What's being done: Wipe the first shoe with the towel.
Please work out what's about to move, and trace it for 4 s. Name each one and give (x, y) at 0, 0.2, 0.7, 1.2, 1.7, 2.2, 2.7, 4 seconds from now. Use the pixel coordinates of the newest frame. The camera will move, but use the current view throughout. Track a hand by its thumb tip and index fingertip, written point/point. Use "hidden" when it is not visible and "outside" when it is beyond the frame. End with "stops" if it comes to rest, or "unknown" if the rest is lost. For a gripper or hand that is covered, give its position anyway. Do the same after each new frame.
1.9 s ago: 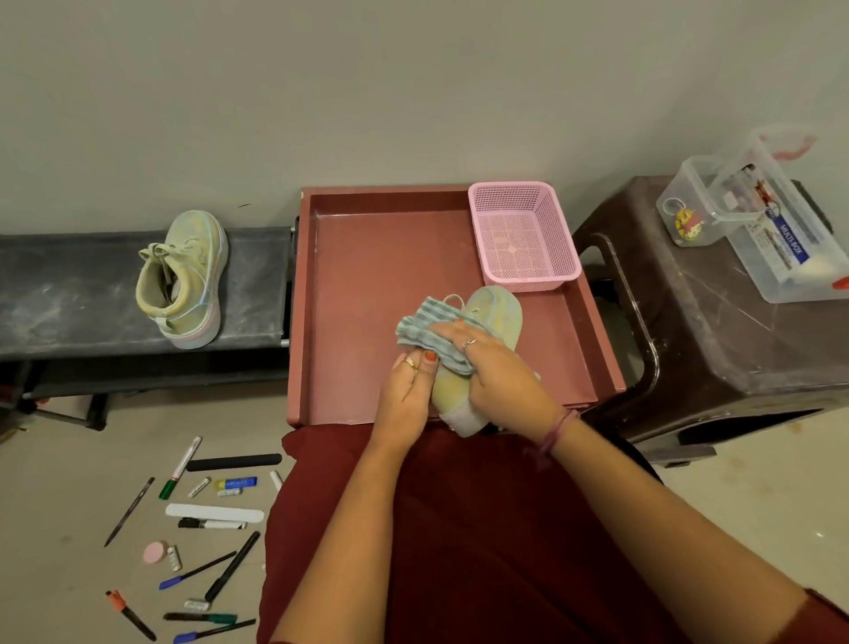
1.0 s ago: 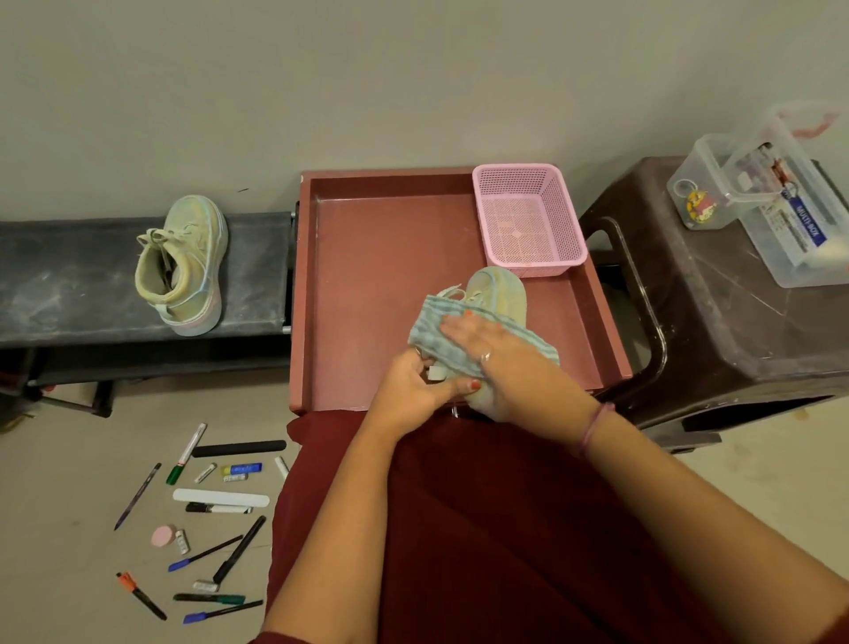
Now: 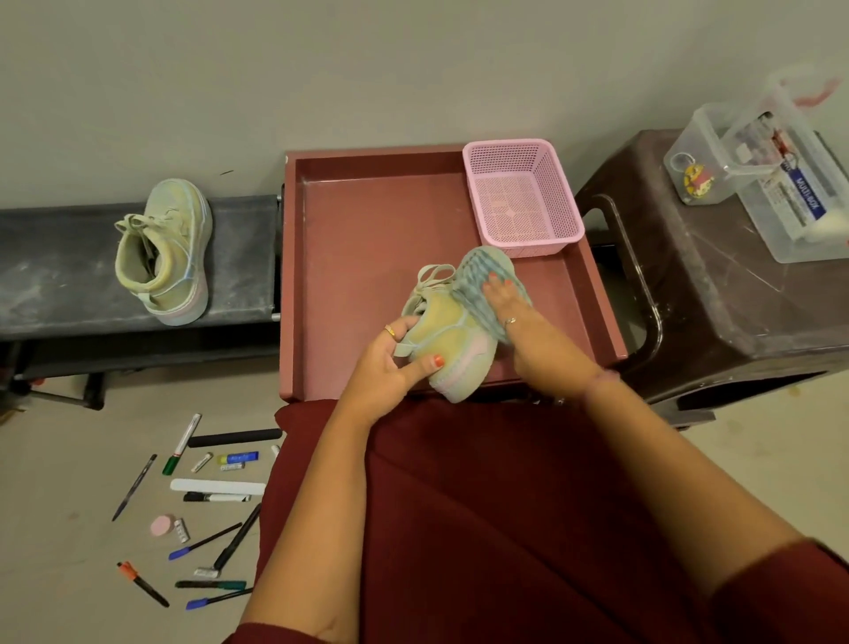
pale green and yellow sneaker: (458, 323) (455, 322) (449, 319) (441, 326) (433, 333) (432, 334) (435, 333) (433, 324)
blue-green checked towel: (488, 291) (483, 281) (484, 269) (478, 271) (474, 307) (467, 312) (437, 323) (466, 299)
left hand: (438, 361)/(434, 326) (428, 356)/(422, 321) (423, 328)/(415, 329) (412, 339)/(400, 351) (400, 344)/(389, 355) (403, 332)/(400, 353) (403, 332)/(397, 358) (392, 312)/(389, 347)
right hand: (517, 339)/(489, 277) (480, 338)/(481, 275) (492, 312)/(491, 258) (486, 299)/(480, 248) (485, 335)/(467, 290) (480, 350)/(460, 303) (447, 374)/(436, 310) (492, 333)/(466, 299)

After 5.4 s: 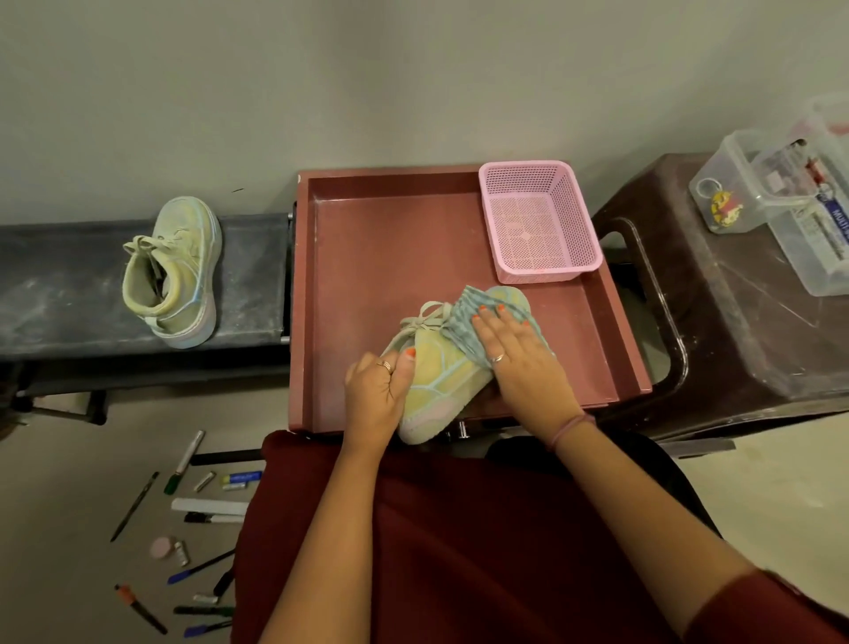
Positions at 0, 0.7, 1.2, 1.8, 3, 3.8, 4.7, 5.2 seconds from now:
pale green and yellow sneaker: (451, 359) (451, 362) (455, 362) (443, 359) (430, 348) stops
blue-green checked towel: (488, 324) (505, 315) (516, 315) (489, 368) (489, 341) (479, 338) (499, 376) (487, 335)
left hand: (408, 351)/(396, 387) (405, 345)/(390, 384) (431, 361)/(416, 381) (417, 370)/(403, 365) (424, 378)/(426, 328) (423, 386)/(423, 327) (411, 386)/(424, 328) (415, 392)/(432, 331)
right hand: (507, 357)/(482, 317) (511, 388)/(513, 314) (524, 345)/(529, 287) (489, 428)/(489, 361) (488, 380)/(483, 375) (490, 391)/(470, 371) (532, 423)/(494, 397) (498, 381)/(465, 338)

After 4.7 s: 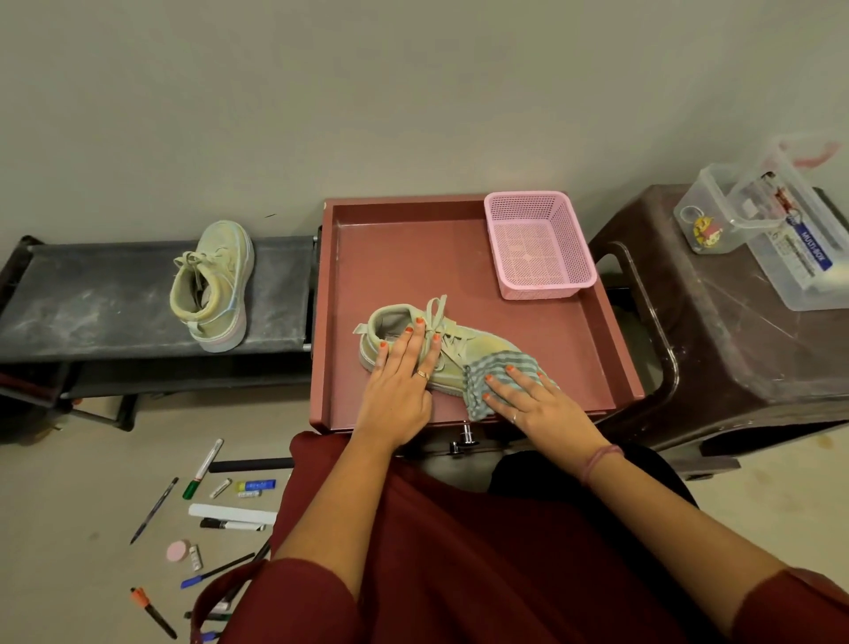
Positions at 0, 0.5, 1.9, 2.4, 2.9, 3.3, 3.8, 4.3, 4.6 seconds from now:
blue-green checked towel: (501, 381) (490, 342) (509, 378) (503, 383) (514, 353) (514, 352) (498, 361) (495, 360) (505, 349)
left hand: (420, 386)/(433, 334) (424, 393)/(440, 338) (429, 378)/(441, 350) stops
right hand: (533, 425)/(497, 400) (501, 385)/(470, 344) (478, 424)/(503, 372) (540, 397)/(516, 356) (524, 402)/(509, 347) (521, 411)/(504, 351) (491, 411)/(478, 383) (502, 424)/(464, 373) (503, 405)/(478, 356)

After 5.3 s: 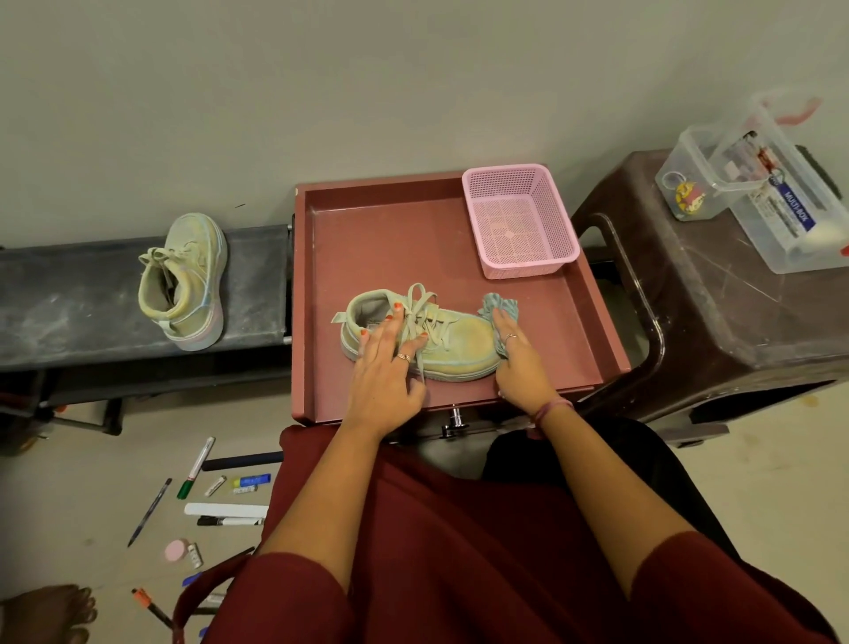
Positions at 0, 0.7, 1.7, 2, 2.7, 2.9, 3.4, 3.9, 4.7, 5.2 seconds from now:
blue-green checked towel: (500, 321) (496, 320) (499, 325) (505, 327) (493, 328) (508, 334) (503, 357) (517, 370) (490, 380) (527, 355)
left hand: (412, 377)/(420, 337) (414, 380)/(421, 336) (416, 381)/(422, 336) (416, 380)/(423, 336) (418, 380)/(423, 334) (418, 380)/(423, 334) (397, 369)/(416, 335) (485, 399)/(409, 384) (466, 403)/(400, 366) (491, 371)/(395, 372)
right hand: (512, 368)/(496, 311) (506, 365)/(477, 310) (496, 347)/(477, 301) (513, 354)/(485, 321) (485, 364)/(465, 315) (511, 371)/(486, 320) (513, 377)/(493, 330) (527, 374)/(515, 335) (501, 429)/(481, 376) (540, 371)/(523, 326)

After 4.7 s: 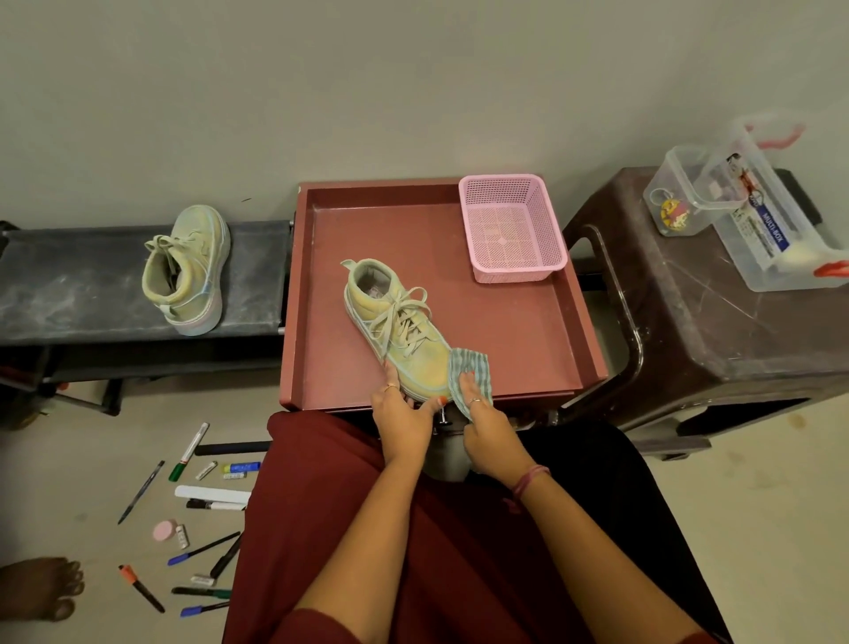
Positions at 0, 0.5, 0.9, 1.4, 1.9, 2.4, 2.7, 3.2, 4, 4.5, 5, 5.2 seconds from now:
pale green and yellow sneaker: (398, 332) (400, 327) (388, 329) (415, 334) (413, 331) (412, 327) (408, 325) (405, 325) stops
blue-green checked towel: (471, 378) (508, 356) (464, 338) (433, 341) (439, 326) (425, 306) (400, 334) (394, 331) (471, 262) (405, 276) (389, 314) (411, 281)
left hand: (448, 400)/(388, 361) (473, 370)/(382, 366) (438, 377)/(378, 364) (411, 391)/(395, 366) (408, 387)/(393, 371) (411, 376)/(386, 366) (410, 379)/(375, 362) (407, 378)/(382, 364) (400, 367)/(367, 353) (392, 365)/(363, 352) stops
right hand: (478, 426)/(464, 374) (518, 372)/(506, 328) (477, 364)/(458, 316) (462, 395)/(434, 336) (465, 381)/(440, 326) (462, 346)/(422, 299) (445, 373)/(392, 334) (434, 354)/(382, 328) (471, 274)/(453, 249) (444, 306)/(412, 272) (435, 339)/(400, 303) (438, 316)/(416, 275)

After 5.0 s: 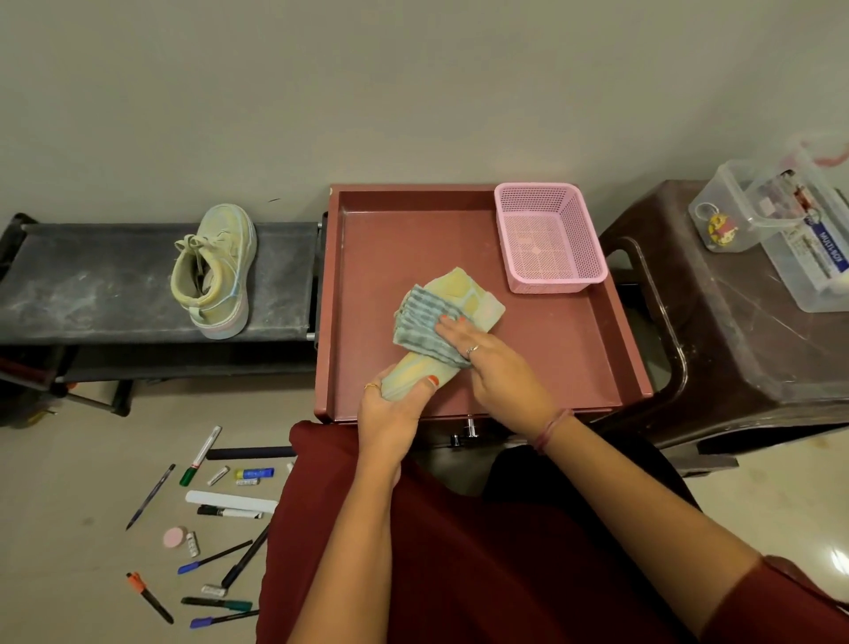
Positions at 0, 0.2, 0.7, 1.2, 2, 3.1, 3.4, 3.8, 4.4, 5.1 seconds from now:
blue-green checked towel: (432, 325) (452, 291) (482, 309) (459, 324) (459, 284) (446, 287) (432, 345) (420, 361) (442, 341) (430, 343)
right hand: (479, 352)/(444, 314) (480, 328)/(458, 284) (508, 360)/(484, 299) (496, 363)/(472, 312) (489, 315)/(478, 272) (474, 327)/(455, 278) (485, 371)/(437, 330) (467, 380)/(412, 343) (479, 391)/(461, 330) (469, 383)/(436, 333)

